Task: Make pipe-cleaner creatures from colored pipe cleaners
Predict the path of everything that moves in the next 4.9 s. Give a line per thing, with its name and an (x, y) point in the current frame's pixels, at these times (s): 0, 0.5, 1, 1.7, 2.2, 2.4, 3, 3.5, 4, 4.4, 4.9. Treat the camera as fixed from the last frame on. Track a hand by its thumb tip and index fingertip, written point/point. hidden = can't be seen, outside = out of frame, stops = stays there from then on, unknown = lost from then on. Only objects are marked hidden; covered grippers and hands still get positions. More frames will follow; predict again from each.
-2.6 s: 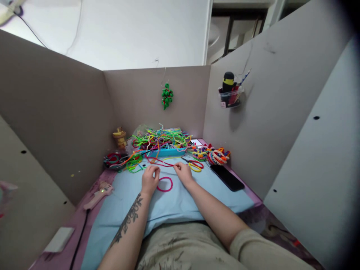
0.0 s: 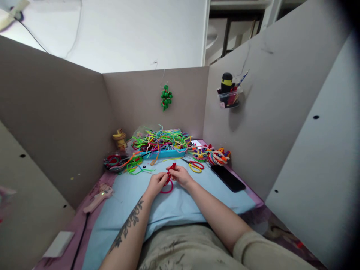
left hand: (168, 175)/(170, 181) (169, 176)/(170, 182) (166, 173)/(165, 171) (169, 176)/(170, 165) (168, 176)/(170, 175) (167, 175)/(168, 178) (161, 169)/(160, 166) (158, 169)/(154, 169) (160, 171)/(158, 168) (162, 172)/(161, 171) (165, 173)/(165, 176)
right hand: (169, 171)/(167, 169) (169, 172)/(167, 170) (175, 164)/(175, 164) (173, 165)/(173, 166) (174, 165)/(174, 166) (176, 163)/(177, 163) (175, 165)/(176, 164) (178, 163)/(179, 163) (178, 163)/(179, 162) (180, 161)/(181, 160) (181, 160)/(183, 159)

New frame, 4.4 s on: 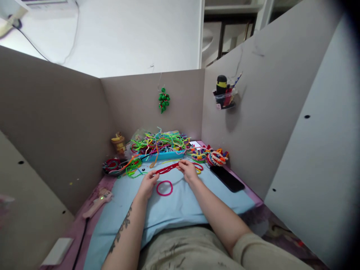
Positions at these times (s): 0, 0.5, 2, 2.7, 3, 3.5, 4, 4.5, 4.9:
red pipe cleaners: (168, 169) (170, 169) (170, 170) (172, 170) (172, 169) (165, 169) (160, 169) (148, 175) (164, 180)
left hand: (161, 174)/(160, 174) (164, 175)/(164, 178) (164, 177)/(162, 179) (164, 177)/(162, 178) (163, 175)/(161, 175) (153, 171)/(150, 168) (159, 170)/(158, 165) (151, 168)/(153, 172) (169, 180)/(167, 187)
right hand: (179, 163)/(180, 162) (180, 162)/(181, 161) (180, 162)/(180, 161) (181, 162)/(182, 161) (181, 162)/(182, 162) (176, 165)/(176, 165) (170, 167)/(171, 166) (160, 180)/(158, 178) (165, 175)/(166, 166)

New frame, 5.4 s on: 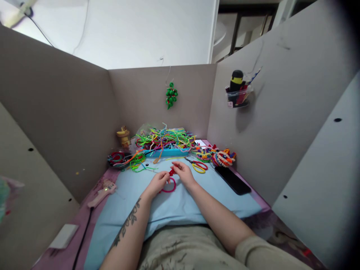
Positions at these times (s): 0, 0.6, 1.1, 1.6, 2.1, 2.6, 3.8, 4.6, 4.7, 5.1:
red pipe cleaners: (170, 173) (171, 173) (172, 171) (165, 169) (162, 168) (160, 167) (169, 169) (169, 170) (166, 169) (157, 169)
red and yellow scissors: (197, 165) (197, 165) (197, 165) (194, 164) (193, 161) (180, 169) (177, 174) (182, 172) (197, 162) (188, 164)
left hand: (170, 173)/(171, 181) (167, 173)/(168, 176) (168, 173)/(169, 174) (161, 171)/(162, 174) (159, 170)/(161, 173) (157, 170)/(158, 173) (166, 174)/(167, 176) (166, 173)/(167, 176) (162, 172)/(165, 173) (157, 166)/(159, 170)
right hand: (173, 168)/(172, 163) (175, 172)/(175, 164) (176, 168)/(176, 161) (198, 167)/(199, 162) (191, 162)/(193, 165) (184, 164)/(179, 171) (186, 163)/(170, 178) (189, 160)/(182, 172) (201, 154)/(193, 164) (190, 168)/(191, 167)

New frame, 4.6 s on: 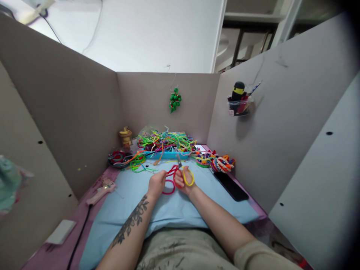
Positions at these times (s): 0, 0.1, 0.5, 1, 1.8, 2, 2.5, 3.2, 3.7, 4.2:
red pipe cleaners: (170, 172) (167, 170) (157, 170) (169, 172) (164, 168) (160, 168) (167, 171) (164, 171) (167, 172) (167, 174)
red and yellow scissors: (183, 173) (198, 165) (188, 168) (191, 170) stops
left hand: (166, 175)/(167, 177) (163, 173)/(165, 175) (158, 167)/(160, 171) (170, 175)/(167, 175) (164, 171)/(164, 171) (161, 170)/(161, 168) (168, 174)/(167, 172) (164, 171)/(163, 173) (168, 174)/(166, 177) (168, 175)/(166, 179)
right hand: (190, 163)/(183, 174) (201, 158)/(194, 167) (189, 172)/(190, 170) (170, 176)/(169, 175) (164, 169)/(164, 171) (171, 164)/(171, 167) (167, 175)/(167, 174) (170, 173)/(168, 173) (169, 173)/(168, 174) (169, 174)/(170, 176)

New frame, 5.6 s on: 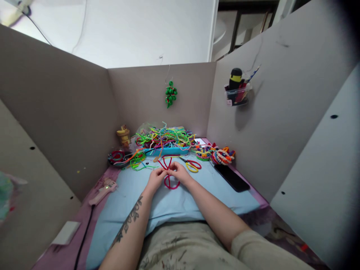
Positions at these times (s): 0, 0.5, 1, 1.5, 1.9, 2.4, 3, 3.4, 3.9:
left hand: (167, 172)/(167, 176) (167, 171)/(167, 171) (159, 164)/(160, 163) (159, 166)/(158, 168) (157, 166)/(156, 169) (165, 168)/(164, 165) (168, 172)/(168, 173) (169, 175)/(169, 175) (168, 174)/(168, 168)

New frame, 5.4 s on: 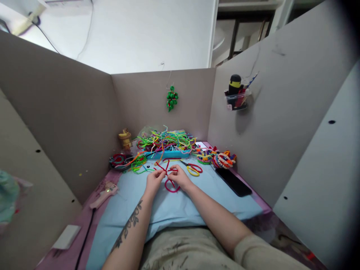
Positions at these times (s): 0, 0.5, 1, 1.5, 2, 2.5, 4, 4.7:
left hand: (166, 172)/(166, 173) (163, 172)/(163, 174) (161, 171)/(152, 164) (168, 176)/(162, 167) (168, 175)/(163, 168) (169, 175)/(164, 167) (168, 174)/(168, 177) (169, 174)/(167, 179)
right hand: (168, 177)/(171, 170) (170, 172)/(172, 171) (168, 180)/(169, 182) (174, 167)/(176, 171) (167, 177)/(168, 177) (171, 172)/(171, 173) (169, 173)/(170, 174) (169, 173)/(172, 172)

